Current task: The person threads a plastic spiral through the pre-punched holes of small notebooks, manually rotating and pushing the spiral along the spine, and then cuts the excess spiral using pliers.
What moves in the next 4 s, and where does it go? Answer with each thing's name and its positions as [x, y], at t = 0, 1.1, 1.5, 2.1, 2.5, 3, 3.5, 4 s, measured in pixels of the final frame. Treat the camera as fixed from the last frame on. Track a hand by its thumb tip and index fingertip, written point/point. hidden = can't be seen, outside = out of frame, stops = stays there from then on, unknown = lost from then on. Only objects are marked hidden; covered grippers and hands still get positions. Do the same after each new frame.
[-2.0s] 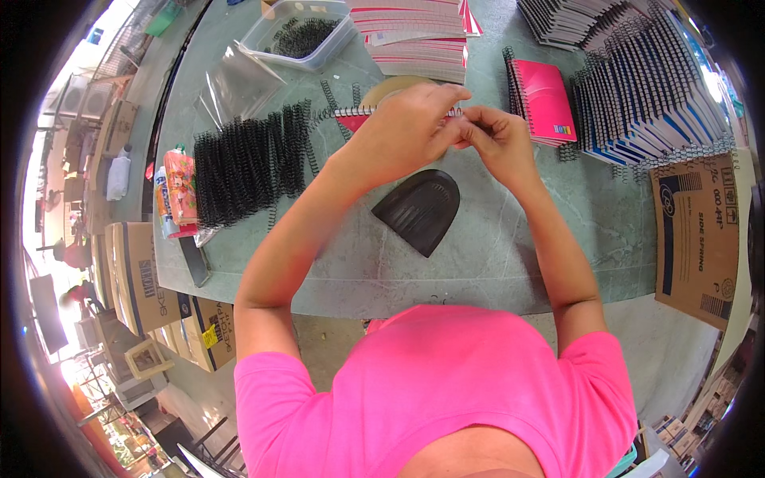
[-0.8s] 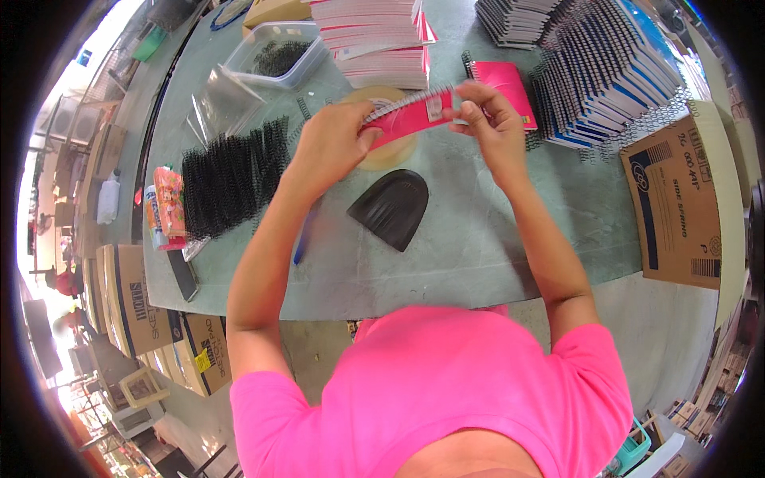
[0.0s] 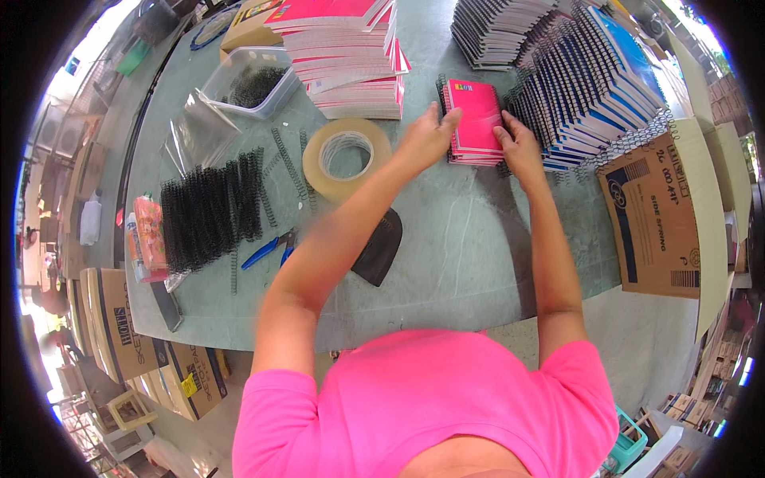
small pink notebook: [329, 11] [446, 110] [362, 129] [358, 141] [355, 144] [355, 132] stops
black plastic spiral: hidden [298, 173] [307, 175] [257, 186] [257, 178] [256, 172] [252, 193] [252, 189]
left hand: [463, 119]/[435, 110] [386, 132]/[391, 115] [311, 131]/[301, 128] [298, 161]/[293, 153] [296, 156]/[285, 140] [316, 201]/[318, 193] outside outside
right hand: [497, 128]/[504, 114] [438, 102]/[439, 80] [347, 137]/[351, 121] [321, 143]/[318, 133] [321, 148]/[317, 142] [313, 142]/[313, 129] stops

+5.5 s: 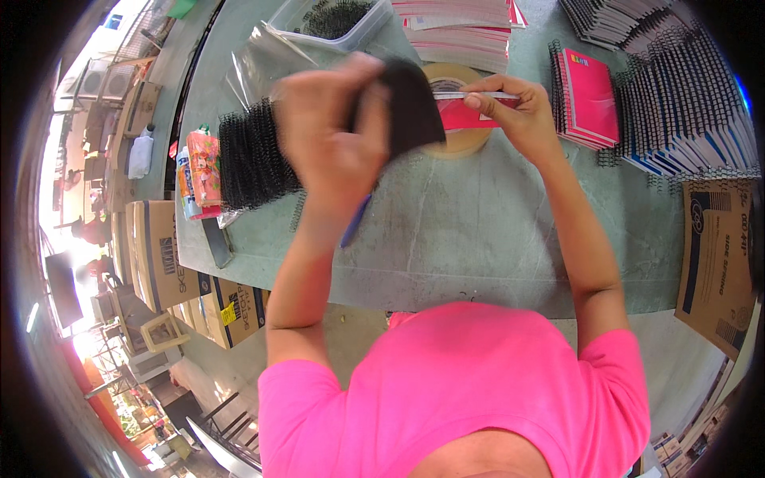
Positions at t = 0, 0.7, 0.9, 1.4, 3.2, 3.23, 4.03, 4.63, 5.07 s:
small pink notebook: [460, 111] [466, 110] [461, 105] [460, 106] [456, 113] [457, 112] [596, 95] stops
black rubber pad: [400, 108] [445, 143] [441, 145] [464, 122] [464, 197] stops
black plastic spiral: [400, 96] [417, 94] [410, 80] [448, 90] [443, 100] [444, 100] [570, 87] stops
left hand: [408, 120]/[414, 99] [426, 122]/[430, 99] [427, 103]/[428, 81] [444, 99]/[451, 75] [496, 121]/[507, 104] [495, 121]/[507, 105] [511, 144]/[521, 128] outside [467, 9]/outside
right hand: [466, 101]/[463, 95] [470, 102]/[464, 90] [482, 110]/[471, 90] [479, 120]/[462, 97] [493, 120]/[491, 107] [495, 119]/[493, 103] [577, 136]/[577, 110] [571, 132]/[576, 108] [591, 95]/[607, 57]

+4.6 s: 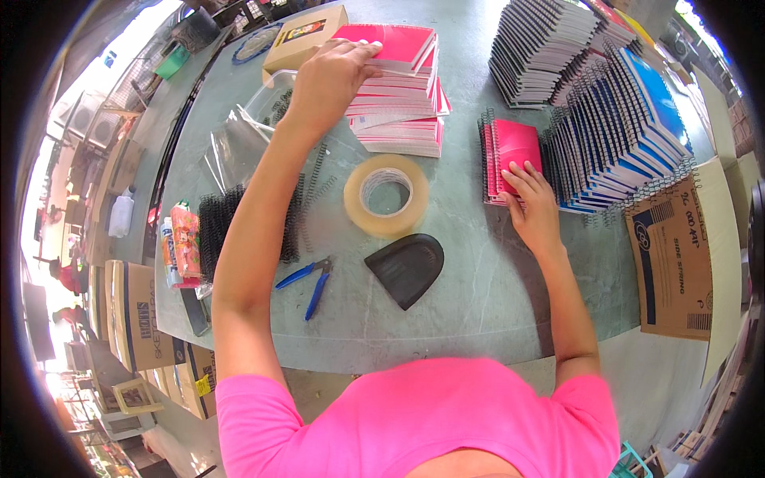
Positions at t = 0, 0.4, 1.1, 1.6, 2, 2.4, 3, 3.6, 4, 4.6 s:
small pink notebook: [382, 44] [448, 81] [388, 178] [380, 183] [375, 185] [380, 181] [387, 175] [388, 186] [390, 187] [392, 180]
black rubber pad: [406, 269] [406, 269] [406, 269] [406, 269] [406, 269] [406, 269] [424, 282] [352, 227] [345, 190] [387, 225]
black plastic spiral: hidden hidden [312, 185] [310, 203] [308, 201] [307, 195] [312, 193] [335, 188] [354, 179] [369, 161]
left hand: [372, 67]/[377, 50] [389, 118]/[395, 98] [331, 179]/[324, 167] [342, 194]/[336, 183] [331, 190]/[327, 187] [335, 187]/[328, 180] [418, 267]/[421, 230] [345, 207]/[344, 186] [354, 197]/[356, 176] [376, 188]/[380, 163]
right hand: [503, 196]/[505, 174] [502, 163]/[516, 125] [376, 180]/[384, 173] [366, 180]/[360, 171] [361, 183]/[356, 173] [358, 182]/[352, 165] [399, 166]/[399, 162] [402, 177]/[401, 172] [400, 177]/[400, 173] [413, 184]/[407, 168]

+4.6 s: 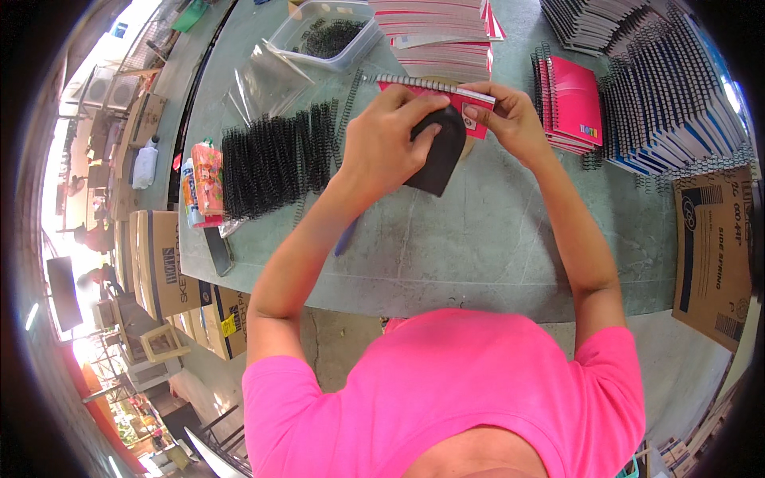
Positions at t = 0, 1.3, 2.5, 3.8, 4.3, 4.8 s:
small pink notebook: [438, 105] [437, 121] [428, 126] [572, 97] stops
small pink notebook: outside outside outside outside outside [459, 95]
black rubber pad: [433, 149] [463, 217] stops
black plastic spiral: [412, 81] [433, 110] [420, 114] [549, 93] stops
left hand: [420, 109]/[426, 81] [443, 113]/[436, 97] [466, 117]/[474, 96] [519, 22]/outside outside [397, 82]/[389, 75]
right hand: [461, 110]/[454, 93] [467, 124]/[461, 100] [479, 125]/[473, 120] [593, 112]/[592, 87] [588, 96]/[595, 70] [462, 83]/[463, 73]

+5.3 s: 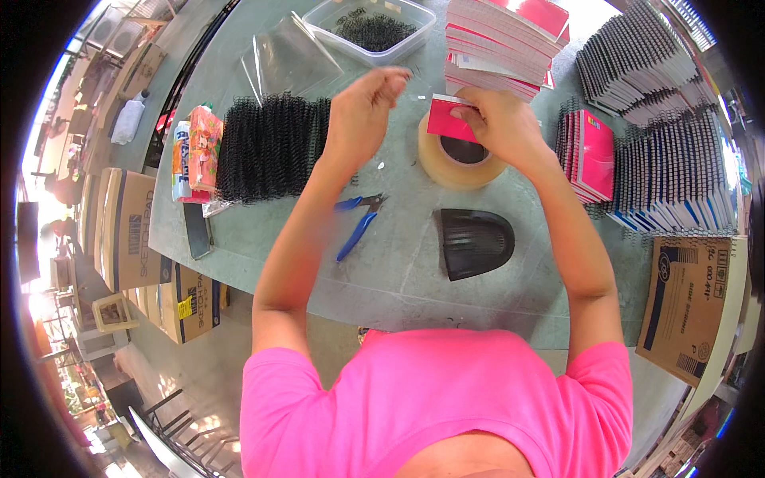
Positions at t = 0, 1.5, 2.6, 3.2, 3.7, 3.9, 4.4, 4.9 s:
small pink notebook: [464, 121] [457, 131] [471, 133] [471, 135] [473, 127] [485, 139] [471, 143] [462, 142]
black rubber pad: [475, 243] [476, 254] [440, 162] [477, 174] [467, 235] [457, 233] stops
black plastic spiral: [373, 96] [387, 118] [428, 107] [441, 121] [465, 113] [472, 125] [451, 126] [440, 120]
left hand: [405, 86]/[399, 79] [484, 254]/[489, 226] [438, 154]/[449, 134] [467, 132]/[477, 109] [475, 207]/[482, 184] [482, 157]/[488, 128] [502, 143]/[508, 122] [507, 154]/[513, 141]
right hand: [452, 112]/[452, 101] [471, 122]/[467, 108] [494, 126]/[489, 123] [527, 118]/[493, 111] [494, 135]/[482, 119] [493, 141]/[486, 121] [495, 153]/[494, 140] [500, 152]/[499, 137]

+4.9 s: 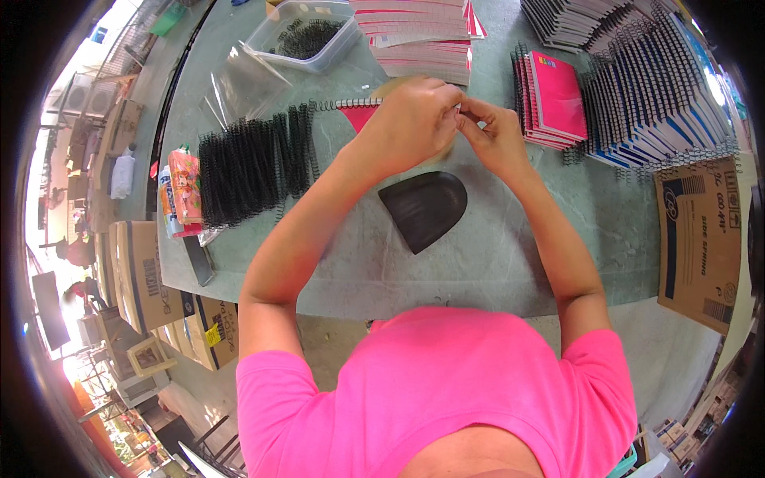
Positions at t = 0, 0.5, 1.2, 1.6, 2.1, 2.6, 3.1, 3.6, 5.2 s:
small pink notebook: [397, 117] [586, 67] [560, 89] [539, 101] stops
small pink notebook: outside outside outside [530, 83] [386, 116] [375, 119] [382, 119] [376, 124] [414, 117]
black rubber pad: [424, 209] [424, 209] [424, 209] [424, 209] [424, 209] [424, 209] [424, 209] [424, 209] [351, 115]
black plastic spiral: [382, 103] [582, 84] [528, 88] stops
black plastic spiral: hidden hidden hidden hidden [317, 128] [291, 124] [317, 146] [311, 141] [362, 113]
left hand: [454, 117]/[457, 102] [463, 84]/[462, 49] outside [462, 91]/[463, 76] [331, 129]/[311, 129] [301, 120]/[291, 106] [349, 129]/[344, 126] [340, 124]/[332, 114] [357, 107]/[357, 86]
right hand: [453, 118]/[450, 103] [565, 106]/[576, 76] [529, 126]/[540, 96] [527, 89]/[528, 57] [398, 110]/[397, 101] [368, 105]/[369, 97] [376, 106]/[365, 99] [366, 114]/[366, 104] [425, 119]/[419, 106]

